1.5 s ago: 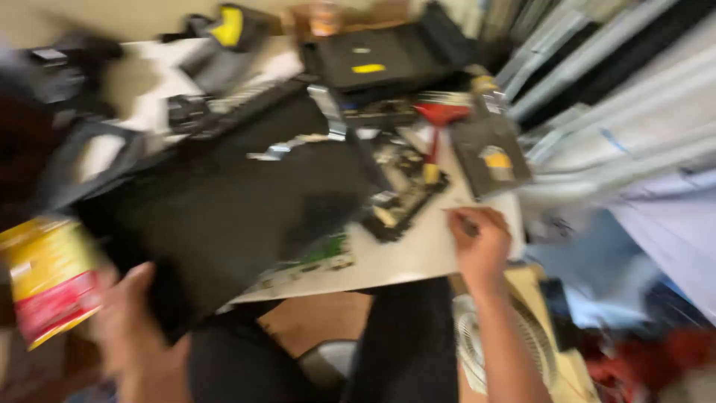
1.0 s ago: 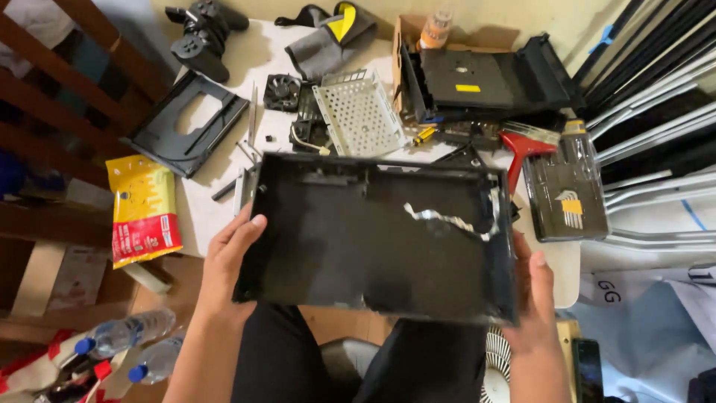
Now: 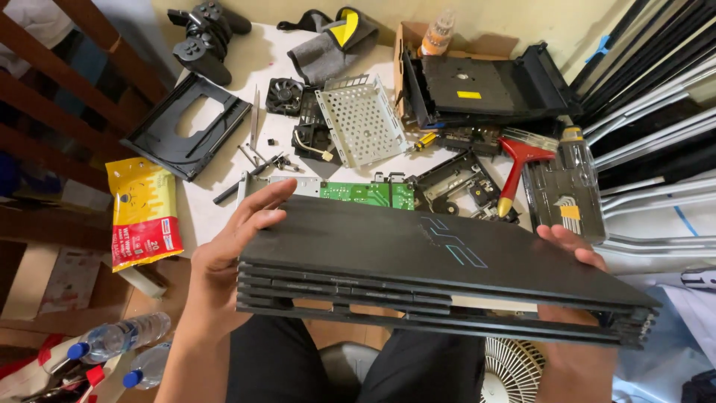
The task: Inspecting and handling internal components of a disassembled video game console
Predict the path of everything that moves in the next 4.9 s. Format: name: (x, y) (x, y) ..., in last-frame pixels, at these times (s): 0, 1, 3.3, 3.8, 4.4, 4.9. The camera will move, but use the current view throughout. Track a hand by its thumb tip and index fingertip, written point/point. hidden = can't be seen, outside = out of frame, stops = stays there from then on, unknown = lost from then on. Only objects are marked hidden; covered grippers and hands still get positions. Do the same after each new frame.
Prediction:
black PS2 top cover with logo: (436, 266) (452, 235) (511, 272) (582, 289) (694, 316) (673, 269)
black disc drive lid with yellow sticker: (470, 84) (470, 84) (470, 84) (482, 76) (512, 56) outside
left hand: (297, 276)/(291, 217) (317, 293)/(297, 229) (459, 201)/(476, 185) (462, 118)/(468, 96) (460, 71)/(480, 49) (319, 6)/outside
right hand: (541, 301)/(579, 255) (583, 227)/(599, 196) (554, 343)/(562, 318) unknown

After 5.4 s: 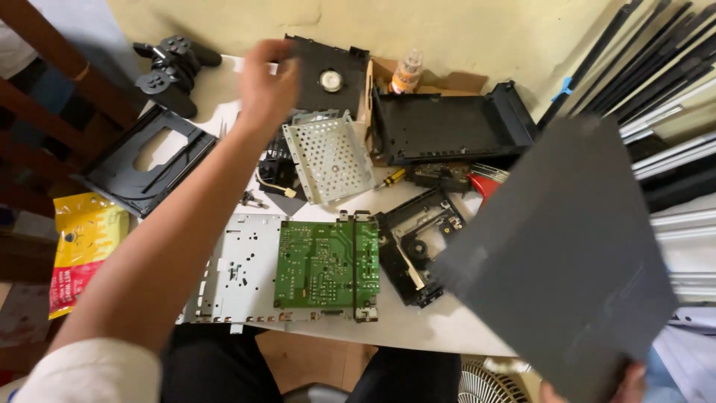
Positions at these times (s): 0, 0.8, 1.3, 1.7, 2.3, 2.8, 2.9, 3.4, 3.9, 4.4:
black PS2 top cover with logo: (508, 219) (233, 47) (245, 59) (256, 61) (239, 30) (361, 56) (376, 61) (385, 68) (343, 92) (343, 92)
black console bottom shell: (447, 125) (447, 125) (446, 125) (447, 126) (489, 94) (527, 100) (526, 109) (466, 193) (475, 207) (378, 240)
metal chassis with green circuit board: (282, 269) (282, 269) (282, 269) (282, 269) (282, 269) (282, 269) (282, 269) (282, 269) (282, 269) (234, 268)
left hand: (295, 67)/(292, 52) (136, 21)/(136, 10) (196, 46)/(175, 31) (184, 23)/(168, 27) outside (274, 37)/(275, 20) (291, 45)/(294, 30) (298, 44)/(296, 41) (199, 272)/(181, 241) (214, 266)/(220, 253)

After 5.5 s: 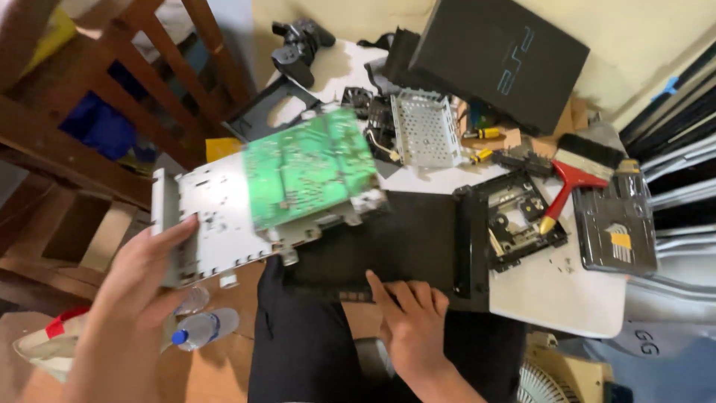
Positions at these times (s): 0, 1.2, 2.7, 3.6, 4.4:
black console bottom shell: (392, 249) (369, 282) (365, 282) (370, 278) (365, 284)
metal chassis with green circuit board: (268, 196) (364, 221) (370, 214) (372, 219) (369, 222)
left hand: (186, 222)/(192, 230) (300, 211)/(304, 206) (304, 198)/(296, 208) (305, 197)/(285, 204) (302, 205)/(281, 221)
right hand: (389, 316)/(371, 276) (421, 302)/(433, 255) (423, 302)/(420, 287) (426, 294)/(432, 269) (426, 297)/(433, 282)

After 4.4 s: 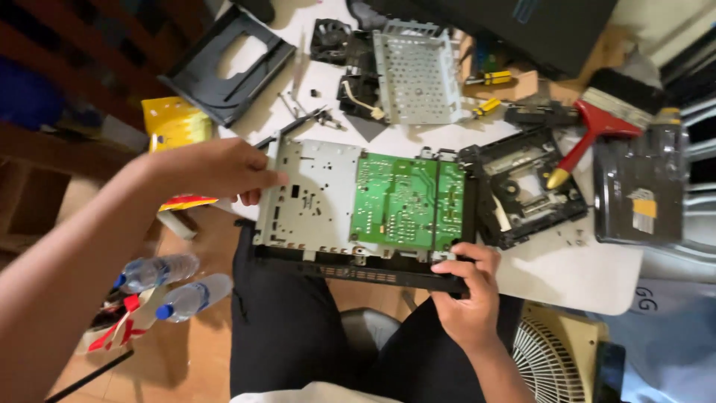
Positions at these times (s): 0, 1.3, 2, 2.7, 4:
black console bottom shell: (358, 269) (377, 263) (370, 268) (368, 267) (325, 263)
metal chassis with green circuit board: (360, 199) (356, 196) (340, 205) (350, 206) (337, 206)
left hand: (277, 184)/(254, 203) (417, 176)/(403, 154) (403, 180)/(394, 172) (366, 146)/(366, 134) (257, 170)/(246, 156)
right hand: (428, 281)/(437, 267) (386, 288)/(441, 227) (387, 287)/(448, 228) (391, 291)/(454, 229) (426, 218)/(435, 213)

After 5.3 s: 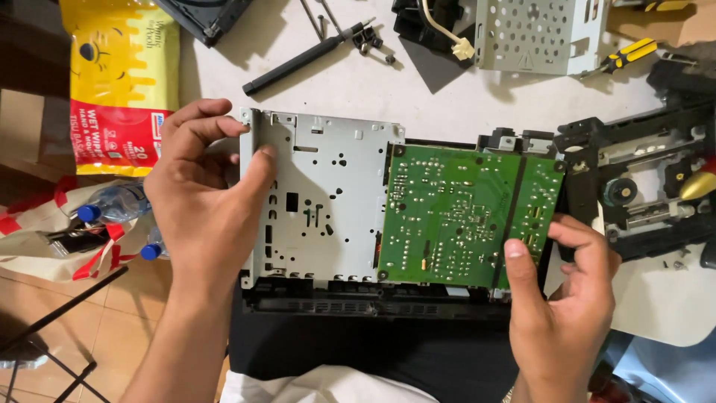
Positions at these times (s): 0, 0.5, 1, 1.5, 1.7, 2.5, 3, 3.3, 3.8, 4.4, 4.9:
metal chassis with green circuit board: (397, 207) (386, 211) (381, 210) (382, 211) (374, 211) (382, 217) (375, 203) (378, 217) (381, 220) (378, 218) (380, 210)
left hand: (266, 155)/(243, 135) (244, 159)/(220, 138) (249, 180)/(210, 134) (248, 174)/(212, 124) (236, 175)/(204, 117) (235, 165)/(213, 106) (308, 186)/(313, 148) (369, 212)/(367, 174) (371, 219)/(371, 162) (400, 201)/(382, 80) (392, 197)/(361, 121)
right hand: (513, 252)/(542, 233) (506, 231)/(537, 216) (488, 234)/(534, 232) (364, 275)/(414, 178) (357, 275)/(417, 180) (517, 227)/(525, 230) (520, 221)/(524, 229) (522, 231)/(527, 214) (520, 231)/(535, 205) (488, 240)/(540, 201) (490, 239)/(537, 208)

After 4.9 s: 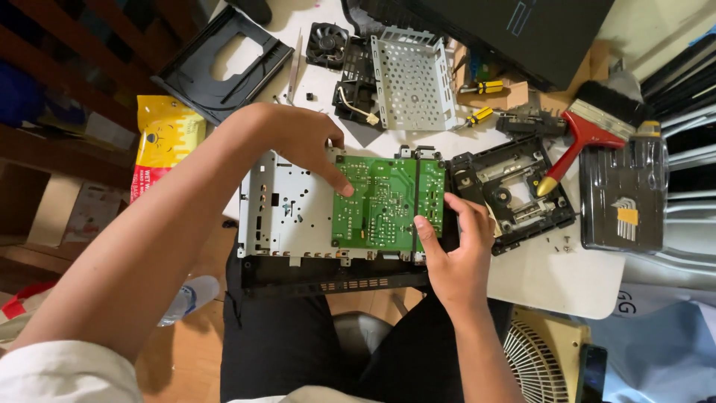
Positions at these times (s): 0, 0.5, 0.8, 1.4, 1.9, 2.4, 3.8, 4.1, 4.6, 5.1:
black console bottom shell: (341, 276) (341, 276) (341, 276) (361, 285) (375, 287) (373, 293) (422, 194) (449, 242) (454, 226) (454, 226)
metal chassis with green circuit board: (341, 205) (343, 206) (343, 210) (338, 219) (342, 224) (345, 168) (355, 252) (382, 259) (377, 257) (379, 241)
left hand: (348, 196)/(328, 160) (354, 200)/(327, 157) (350, 203)/(326, 161) (349, 192)/(336, 178) (341, 195)/(328, 166) (292, 169)/(310, 122) (392, 240)/(410, 239) (410, 246)/(427, 247) (409, 225)/(428, 205) (302, 252)/(294, 239)
right hand: (415, 218)/(442, 196) (417, 218)/(443, 196) (431, 216)/(446, 198) (444, 306)/(455, 281) (430, 279)/(444, 265) (452, 263)/(454, 242) (463, 303)/(471, 272) (466, 304)/(471, 270) (416, 347)/(439, 326) (410, 341)/(445, 314)

